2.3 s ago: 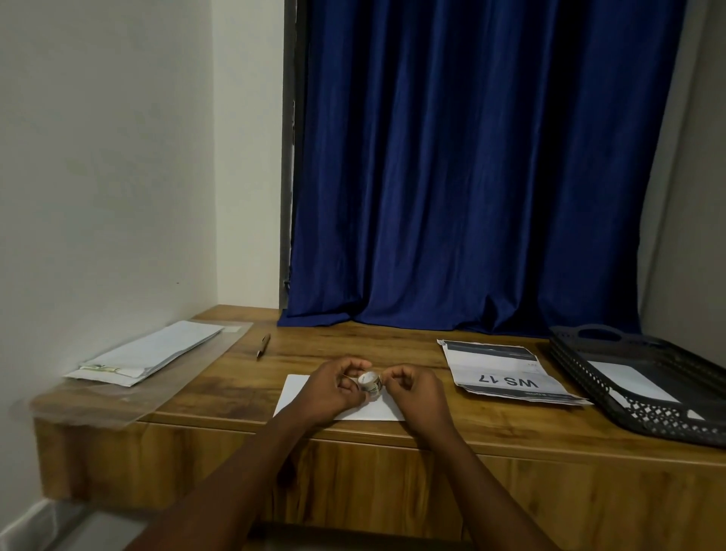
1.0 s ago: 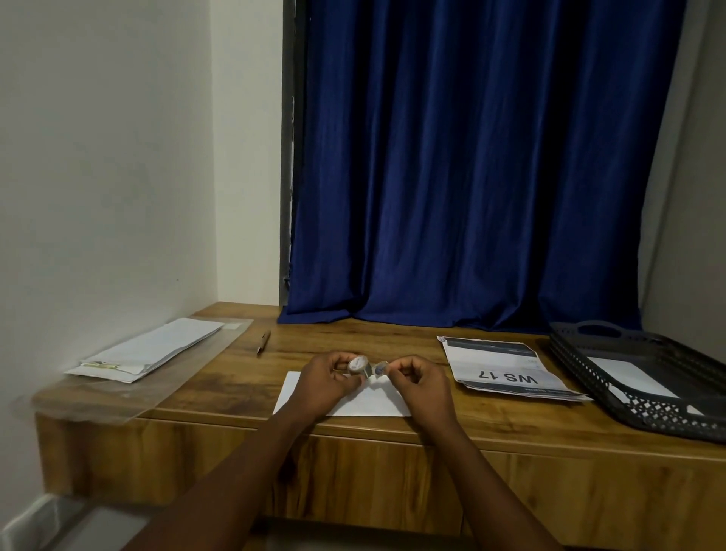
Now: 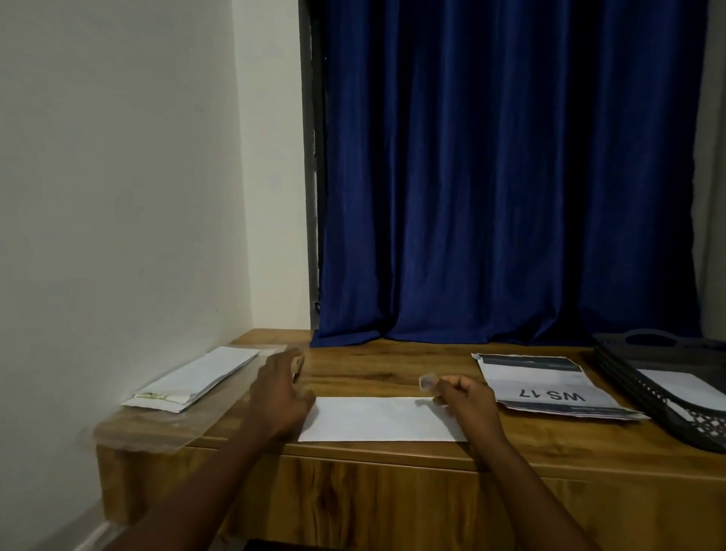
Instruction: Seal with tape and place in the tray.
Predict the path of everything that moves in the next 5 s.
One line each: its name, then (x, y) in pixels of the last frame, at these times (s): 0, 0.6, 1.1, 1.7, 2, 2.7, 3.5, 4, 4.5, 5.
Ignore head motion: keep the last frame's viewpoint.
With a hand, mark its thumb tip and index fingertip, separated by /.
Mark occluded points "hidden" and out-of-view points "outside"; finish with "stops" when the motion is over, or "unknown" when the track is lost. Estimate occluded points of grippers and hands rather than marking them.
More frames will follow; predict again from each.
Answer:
piece of clear tape: (428, 383) (445, 394) (443, 411) (442, 414) (439, 414) (438, 416) (438, 417) (436, 414) (448, 412) hidden
plain white envelope: (382, 419) (385, 421) (388, 423) (388, 424) (387, 424) (388, 423) (387, 422) (387, 422) (398, 422) (432, 406)
left hand: (312, 391)/(299, 351) (427, 433)/(428, 412) (428, 438)/(438, 405) (427, 436)/(440, 411) (428, 439)/(436, 417) (428, 438)/(431, 416) (431, 439)/(432, 418) (443, 447)/(420, 385) (446, 455)/(422, 381) (426, 411)/(402, 364)
right hand: (431, 378)/(431, 385) (444, 392)/(445, 399) (440, 409)/(447, 408) (437, 414)/(444, 410) (436, 411)/(445, 408) (432, 403)/(446, 406) (436, 420)/(443, 402) (438, 400)/(439, 397) (428, 398)/(447, 407) (468, 405)/(471, 403)

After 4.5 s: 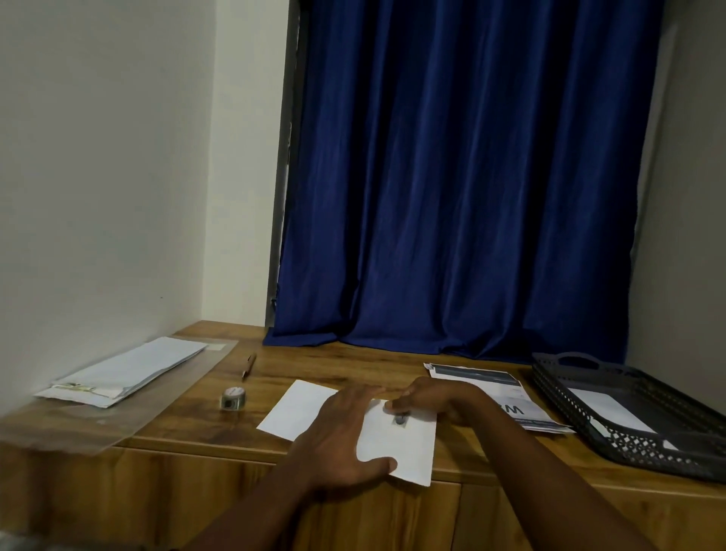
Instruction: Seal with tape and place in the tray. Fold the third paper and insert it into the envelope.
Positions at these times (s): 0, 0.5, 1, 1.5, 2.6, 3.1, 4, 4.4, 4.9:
plain white envelope: (354, 428) (388, 413) (584, 337) (625, 397) (614, 411) stops
paper sheet printed WS 17: (497, 394) (497, 394) (497, 394) (497, 394) (494, 394) (484, 390) (441, 421) (378, 427) (359, 423)
left hand: (397, 463)/(380, 388) (383, 418)/(363, 370) (458, 434)/(444, 395) (471, 447)/(453, 409) (474, 446)/(448, 398) (474, 446)/(443, 395) (362, 376)/(352, 374) (305, 394)/(274, 348) (339, 415)/(339, 392)
right hand: (383, 405)/(400, 415) (422, 414)/(424, 412) (612, 363)/(616, 363) (643, 405)/(670, 396) (514, 413)/(505, 391) (511, 421)/(520, 418) (374, 390)/(380, 401) (359, 397)/(365, 407) (346, 420)/(347, 419)

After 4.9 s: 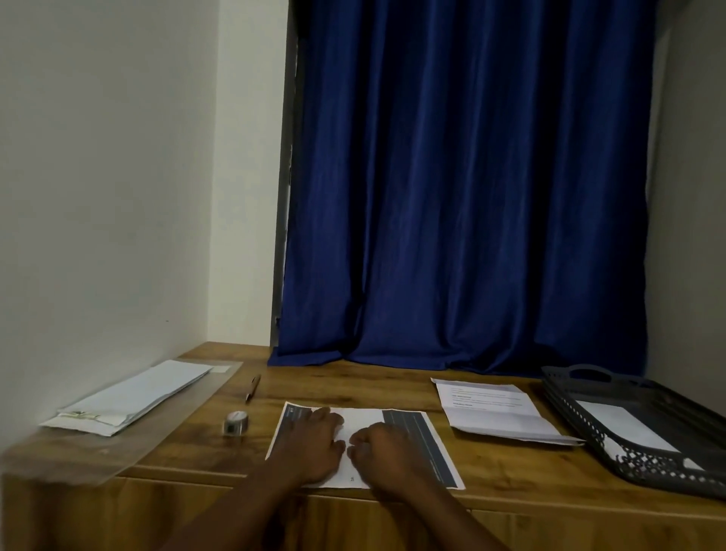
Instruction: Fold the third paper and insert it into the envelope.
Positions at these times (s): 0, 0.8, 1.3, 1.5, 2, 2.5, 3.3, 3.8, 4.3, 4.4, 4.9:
paper sheet printed WS 17: (363, 446) (361, 448) (358, 449) (359, 448) (359, 447) (360, 448) (374, 457) (378, 432) (365, 408) (372, 406) (371, 426)
left hand: (343, 438)/(342, 414) (337, 439)/(326, 415) (337, 440)/(326, 415) (339, 440)/(327, 415) (370, 433)/(358, 412) (334, 412)/(322, 389) (294, 477)/(306, 466) (314, 454)/(287, 377) (321, 410)/(303, 379) (326, 410)/(307, 378) (359, 441)/(361, 417)
right hand: (350, 444)/(352, 442) (393, 432)/(407, 420) (346, 428)/(354, 413) (383, 421)/(395, 409) (388, 428)/(400, 409) (402, 407)/(407, 403) (305, 514)/(313, 450) (370, 440)/(365, 448) (406, 403)/(403, 412) (411, 403)/(410, 408) (401, 423)/(396, 419)

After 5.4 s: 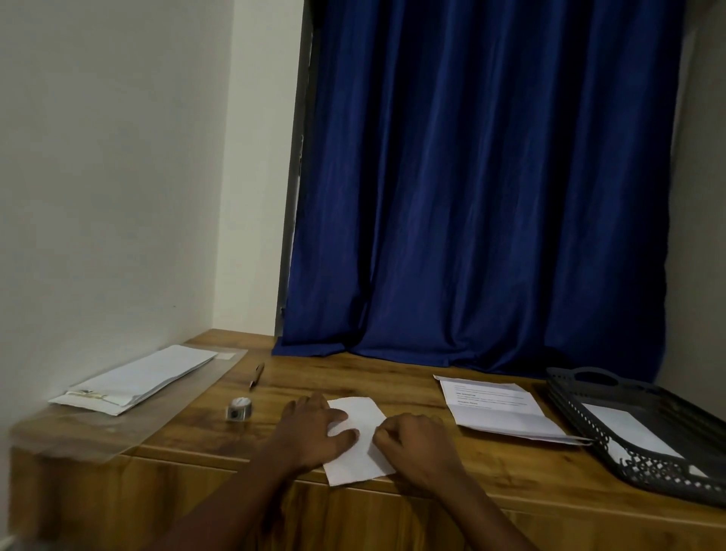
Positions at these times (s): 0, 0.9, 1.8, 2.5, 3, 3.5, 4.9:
paper sheet printed WS 17: (356, 440) (382, 437) (372, 435) (386, 437) (382, 443) (387, 442) (375, 398)
left hand: (355, 429)/(346, 410) (355, 434)/(357, 409) (371, 471)/(365, 421) (341, 433)/(339, 414) (336, 431)/(350, 423) (348, 445)/(354, 424) (336, 427)/(330, 398)
right hand: (375, 429)/(379, 452) (349, 420)/(349, 406) (393, 437)/(397, 419) (433, 438)/(434, 417) (415, 440)/(420, 421) (344, 437)/(348, 415) (380, 402)/(387, 407)

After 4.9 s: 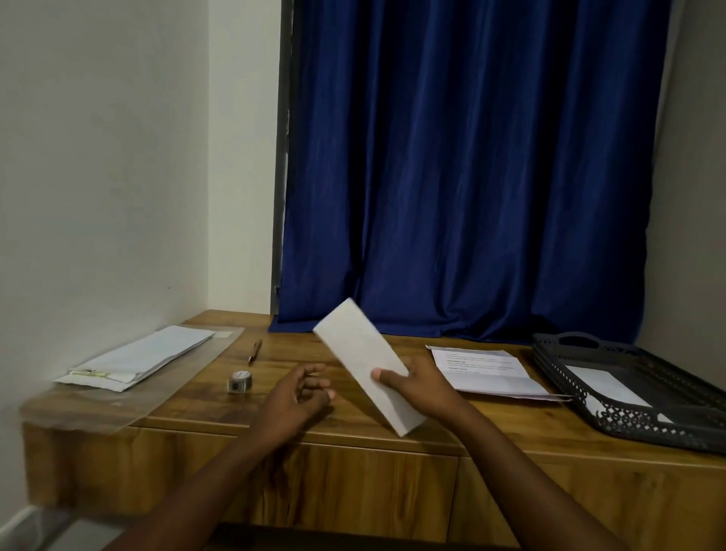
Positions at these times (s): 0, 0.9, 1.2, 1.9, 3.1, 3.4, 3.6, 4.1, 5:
paper sheet printed WS 17: (369, 365) (372, 393) (374, 402) (377, 408) (383, 413) (409, 424) (405, 427) stops
white envelope with yellow-edged flap: (143, 352) (143, 352) (143, 352) (168, 344) (339, 288) (359, 362) (351, 369) (353, 367) (359, 367)
left hand: (333, 394)/(326, 367) (325, 395)/(326, 375) (222, 347)/(224, 336) (157, 361)/(140, 360) (307, 320)/(311, 319) (351, 386)/(350, 387) (345, 380)/(332, 393) (382, 397)/(374, 390) (378, 370)/(376, 363)
right hand: (373, 368)/(380, 373) (370, 380)/(375, 389) (366, 392)/(373, 388) (362, 378)/(378, 375) (384, 354)/(375, 365) (394, 381)/(395, 388) (395, 389)/(397, 392) (397, 387)/(397, 397) (386, 389)/(391, 394)

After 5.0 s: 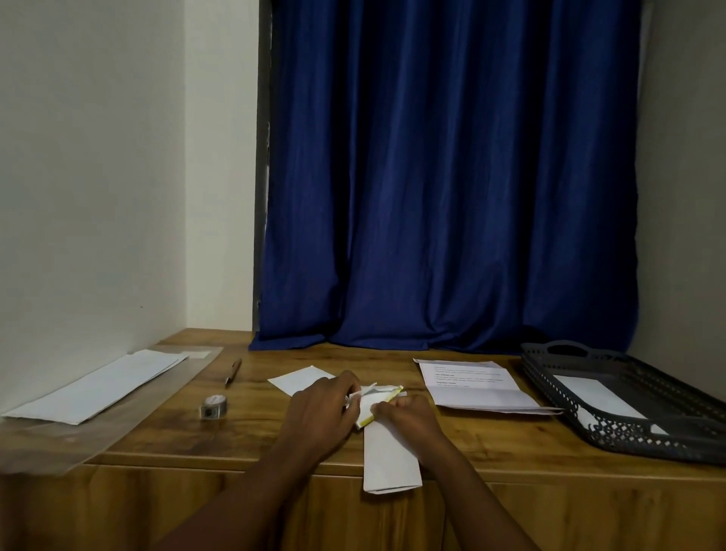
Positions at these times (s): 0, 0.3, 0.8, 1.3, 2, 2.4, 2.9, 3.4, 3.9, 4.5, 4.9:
paper sheet printed WS 17: (390, 450) (389, 450) (404, 439) (422, 453) (412, 431) (404, 429) (401, 436) (405, 443) (385, 425) (376, 417) (361, 409)
white envelope with yellow-edged flap: (334, 392) (335, 391) (326, 391) (316, 390) (316, 389) (314, 390) (306, 391) stops
left hand: (361, 390)/(359, 382) (349, 406)/(362, 396) (344, 408)/(358, 405) (343, 414)/(346, 409) (356, 421)/(362, 379) (354, 416)/(363, 381) (359, 420)/(365, 385) (360, 419)/(362, 387) (360, 418)/(366, 387) (355, 412)/(361, 384) (368, 413)/(372, 400)
right hand: (371, 409)/(376, 414) (369, 411)/(378, 422) (401, 403)/(406, 386) (388, 423)/(401, 427) (380, 409)/(408, 391) (385, 403)/(402, 381) (377, 399)/(396, 386) (377, 411)/(412, 412) (385, 412)/(397, 399) (397, 420)/(403, 407) (370, 400)/(378, 401)

